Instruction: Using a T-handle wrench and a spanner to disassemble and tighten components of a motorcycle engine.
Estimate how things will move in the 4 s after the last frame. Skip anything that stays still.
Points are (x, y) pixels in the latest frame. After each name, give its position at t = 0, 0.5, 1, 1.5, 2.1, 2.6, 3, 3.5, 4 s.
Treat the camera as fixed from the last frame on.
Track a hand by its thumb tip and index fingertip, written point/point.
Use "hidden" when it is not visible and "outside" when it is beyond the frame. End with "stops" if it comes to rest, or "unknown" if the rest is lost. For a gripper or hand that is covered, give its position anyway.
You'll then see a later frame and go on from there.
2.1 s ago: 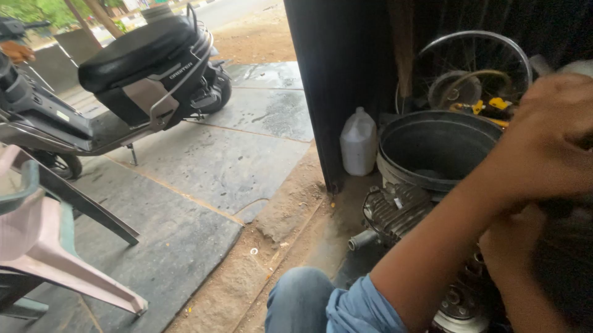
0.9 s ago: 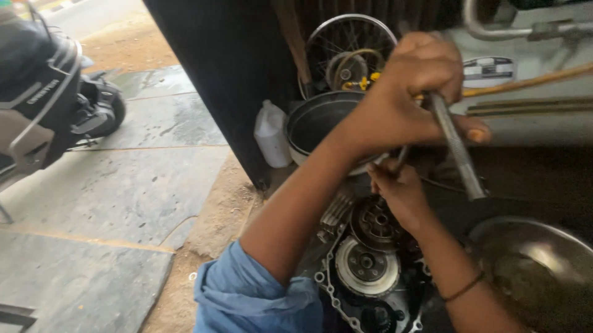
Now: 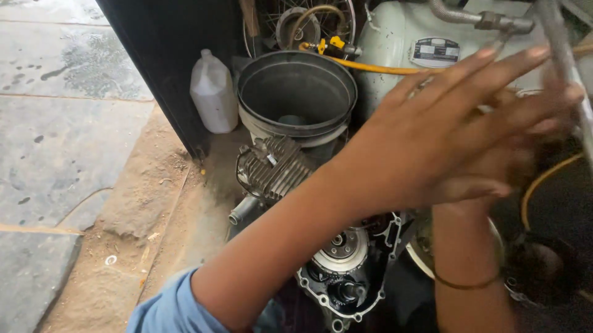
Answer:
metal T-handle socket wrench: (556, 65) (458, 189) (439, 156) (418, 168) (416, 187) (416, 190) (440, 224) (481, 212) (503, 243)
left hand: (492, 198)/(559, 101) (328, 193)/(321, 181) (320, 197)/(304, 187) (317, 196)/(304, 184) (314, 197)/(300, 184) (312, 196)/(300, 185) (241, 163)/(235, 164) (257, 177)/(247, 175) (270, 167)/(267, 162)
right hand: (532, 125)/(498, 96) outside (552, 63)/(504, 74) (483, 105)/(468, 107) (415, 153)/(465, 143) (424, 133)/(470, 133) (495, 177)/(516, 150) outside/(538, 172) outside/(571, 207)

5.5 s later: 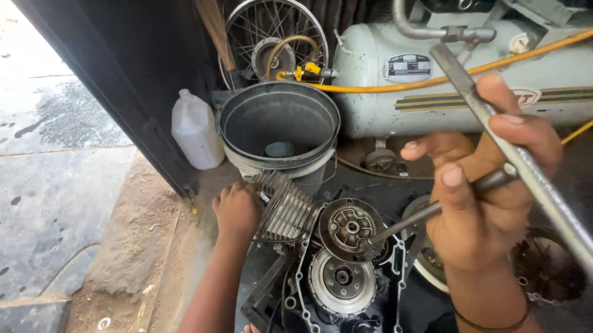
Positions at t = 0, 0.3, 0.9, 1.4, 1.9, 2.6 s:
metal T-handle socket wrench: (431, 211) (432, 212) (438, 210) (466, 226) (393, 254) (419, 235)
left hand: (252, 195)/(257, 190) (253, 194)/(254, 191) (258, 180)/(254, 176) (248, 175)/(240, 174) (287, 214)/(280, 199) (272, 207)/(258, 201)
right hand: (447, 166)/(501, 129) (451, 164)/(507, 130) (454, 161)/(506, 115) (480, 184)/(510, 163) (359, 213)/(420, 198) (441, 155)/(517, 160)

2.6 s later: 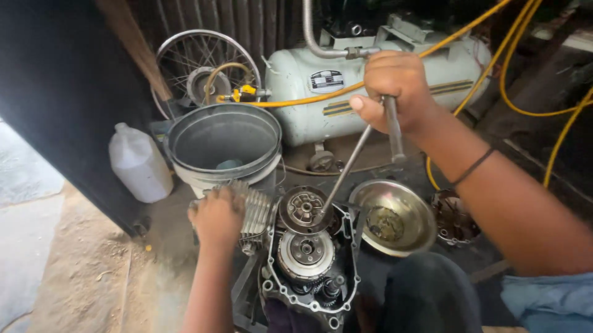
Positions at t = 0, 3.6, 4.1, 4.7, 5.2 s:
metal T-handle socket wrench: (352, 159) (343, 164) (377, 172) (434, 192) (458, 164)
left hand: (240, 198)/(227, 196) (279, 175)/(280, 168) (268, 176)/(269, 169) (274, 194)/(270, 185) (262, 205)/(259, 192)
right hand: (351, 103)/(390, 98) (346, 112)/(380, 91) (456, 129)/(427, 112) (477, 172)/(459, 166) (442, 176)/(437, 180)

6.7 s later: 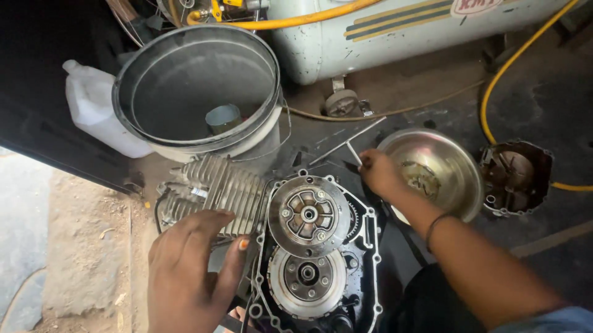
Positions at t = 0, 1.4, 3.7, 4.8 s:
metal T-handle socket wrench: (372, 180) (372, 200) stops
left hand: (240, 245)/(225, 219) (257, 240)/(245, 218) (284, 236)/(262, 220) (146, 213)/(131, 195)
right hand: (360, 169)/(362, 157) (370, 188)/(368, 174) (399, 324)/(398, 321) (549, 180)/(539, 172)

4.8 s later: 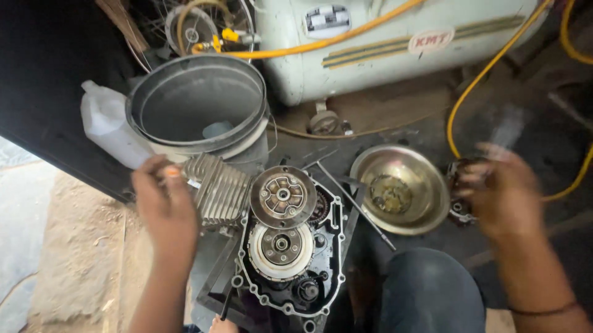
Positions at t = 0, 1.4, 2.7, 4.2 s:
steel combination spanner: (500, 139) (336, 202) (337, 218) (336, 224)
left hand: (174, 170)/(164, 159) (301, 217)/(300, 201) (299, 221)/(303, 203) (303, 225)/(301, 192)
right hand: (488, 167)/(480, 162) (354, 205)/(350, 201) (348, 231)/(342, 234) (337, 234)/(328, 205)

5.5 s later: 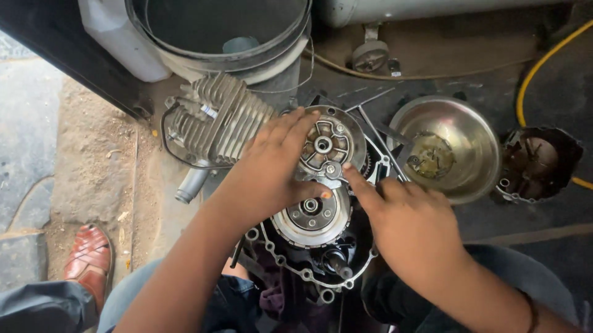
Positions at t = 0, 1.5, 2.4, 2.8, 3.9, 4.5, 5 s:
steel combination spanner: (352, 181) (376, 156) (395, 138) (372, 150) (396, 201) (375, 215) (375, 185)
left hand: (324, 198)/(313, 115) (327, 125)/(313, 101) (285, 115)/(271, 89) (322, 142)/(309, 123) (329, 204)/(343, 155) (325, 203)/(346, 153) (336, 200)/(346, 156)
right hand: (373, 207)/(349, 169) (367, 172)/(395, 153) (389, 107)/(419, 119) (368, 120)/(399, 136) (395, 209)/(374, 190) (377, 211)/(361, 214) (382, 187)/(385, 202)

